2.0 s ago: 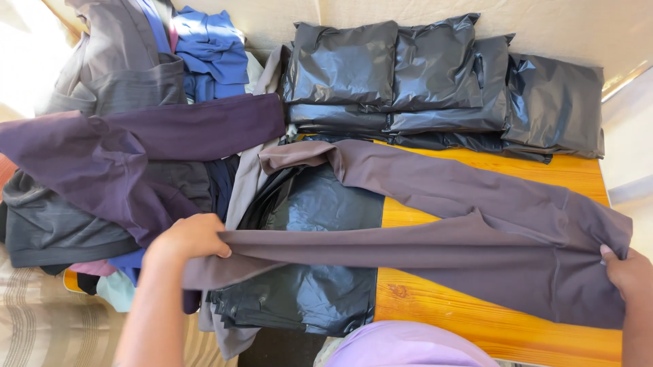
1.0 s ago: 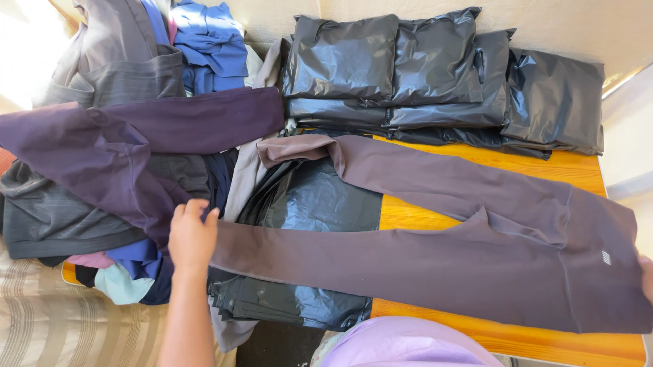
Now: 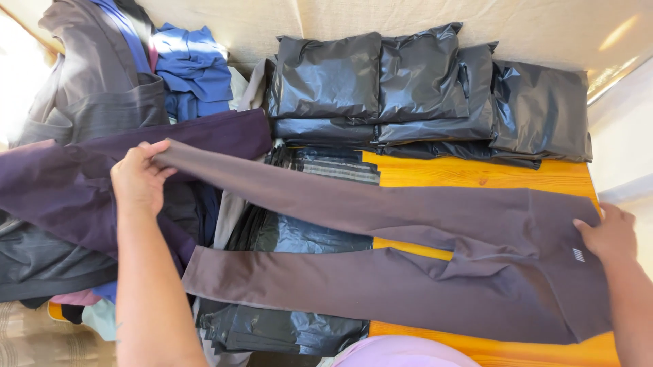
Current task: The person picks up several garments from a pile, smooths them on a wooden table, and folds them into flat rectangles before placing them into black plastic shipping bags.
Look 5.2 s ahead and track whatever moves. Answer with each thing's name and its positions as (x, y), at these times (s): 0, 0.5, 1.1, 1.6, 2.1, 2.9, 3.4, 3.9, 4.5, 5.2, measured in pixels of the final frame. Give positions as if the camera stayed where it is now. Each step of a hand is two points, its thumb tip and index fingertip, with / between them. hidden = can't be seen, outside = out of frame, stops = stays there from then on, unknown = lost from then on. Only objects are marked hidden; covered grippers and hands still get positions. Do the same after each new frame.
mauve-grey leggings: (449, 224) (436, 214) (422, 250) (421, 269) (422, 270) (424, 269) (428, 233) (395, 256) (374, 256) (377, 246)
left hand: (150, 154)/(163, 142) (166, 161)/(176, 142) (151, 196)/(151, 181) (168, 296)/(188, 288) (162, 293)/(181, 285) (252, 302)/(259, 298) (168, 261)/(173, 251) (187, 273)/(185, 279) (149, 279)/(142, 273) (141, 274)/(130, 268)
right hand: (578, 221)/(602, 205) (545, 185)/(544, 177) (601, 213)/(612, 207) (607, 293)/(595, 278) (623, 271)/(621, 263) (608, 242)/(612, 237) unknown

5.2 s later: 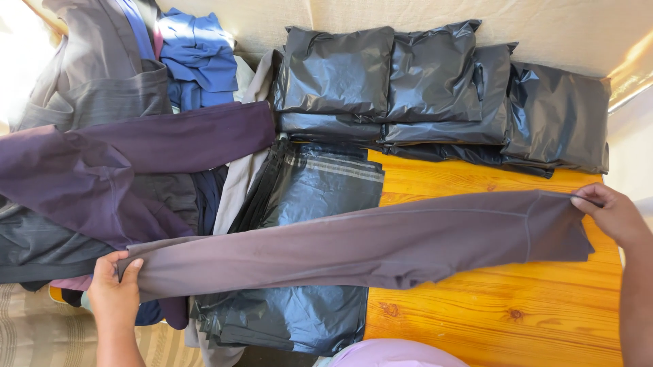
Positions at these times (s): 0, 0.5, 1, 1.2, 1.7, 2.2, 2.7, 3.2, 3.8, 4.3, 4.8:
mauve-grey leggings: (377, 247) (362, 248) (382, 239) (389, 238) (390, 234) (393, 240) (389, 238) (391, 240) (392, 240) (394, 242) (395, 253)
left hand: (138, 263)/(127, 256) (103, 231)/(105, 228) (164, 185)/(142, 171) (301, 242)/(302, 240) (423, 290)/(422, 267) (450, 308)/(438, 307) (439, 334)/(435, 302) (200, 204)/(166, 189) (197, 207)/(171, 195) (175, 190)/(169, 185) (177, 190)/(163, 182)
right hand: (573, 199)/(574, 199) (570, 208)/(587, 209) (563, 234)/(584, 218) (441, 286)/(441, 280) (437, 262)/(437, 262) (436, 244)/(428, 239) (425, 258)/(424, 231) (413, 273)/(409, 248) (565, 246)/(609, 247) (582, 238)/(587, 237) (589, 265)/(595, 264)

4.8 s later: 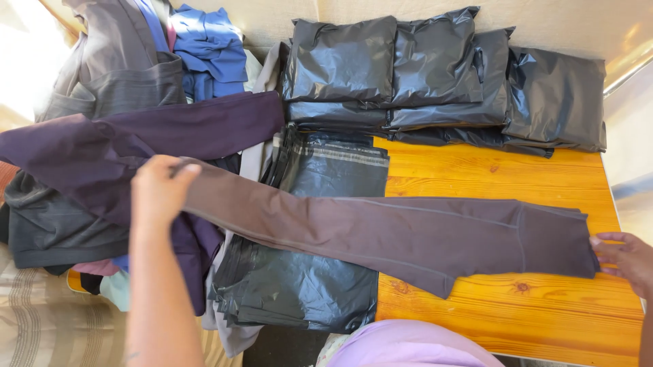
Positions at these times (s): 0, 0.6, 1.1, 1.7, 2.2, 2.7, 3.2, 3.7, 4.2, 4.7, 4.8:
mauve-grey leggings: (403, 232) (440, 239) (441, 236) (441, 233) (435, 233) (429, 230) (439, 238) stops
left hand: (194, 169)/(180, 164) (355, 211)/(348, 205) (298, 236)/(284, 224) (291, 248)/(283, 236) (285, 249)/(287, 248) (289, 224)/(287, 215) (336, 212)/(321, 191) (381, 212)/(370, 185) (328, 215)/(312, 192) (300, 219)/(280, 216) (302, 221)/(285, 217)
right hand: (592, 240)/(598, 239) (586, 239)/(606, 236) (400, 226)/(407, 210) (349, 197)/(347, 190) (290, 202)/(294, 200) (309, 211)/(301, 198) (389, 240)/(389, 214) (389, 237)/(388, 214) (473, 222)/(476, 200) (444, 217)/(445, 206) (420, 215)/(408, 210)

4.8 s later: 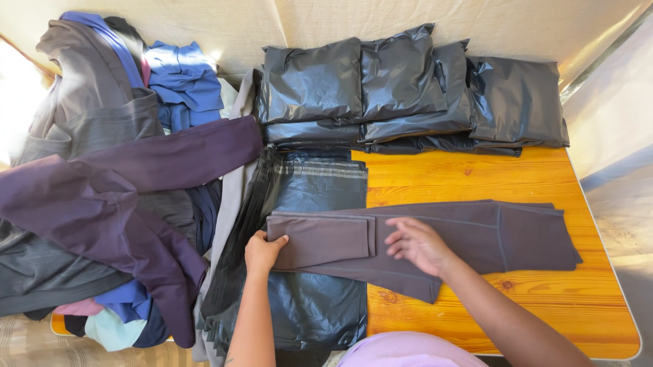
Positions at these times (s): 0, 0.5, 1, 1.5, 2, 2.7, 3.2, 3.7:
mauve-grey leggings: (420, 245) (447, 241) (448, 240) (448, 242) (454, 241) (453, 241) (459, 241) (401, 245)
left hand: (288, 240)/(272, 238) (378, 251)/(363, 223) (411, 260)/(404, 233) (427, 282)/(412, 280) (390, 214)/(387, 206) (438, 256)/(440, 227) (435, 241)/(428, 222) (365, 225)/(358, 209)
right hand: (400, 224)/(389, 220) (358, 219)/(359, 208) (409, 216)/(406, 205) (544, 226)/(575, 217) (420, 275)/(416, 263) (527, 230)/(556, 209) (546, 220)/(553, 207) (458, 234)/(455, 208)

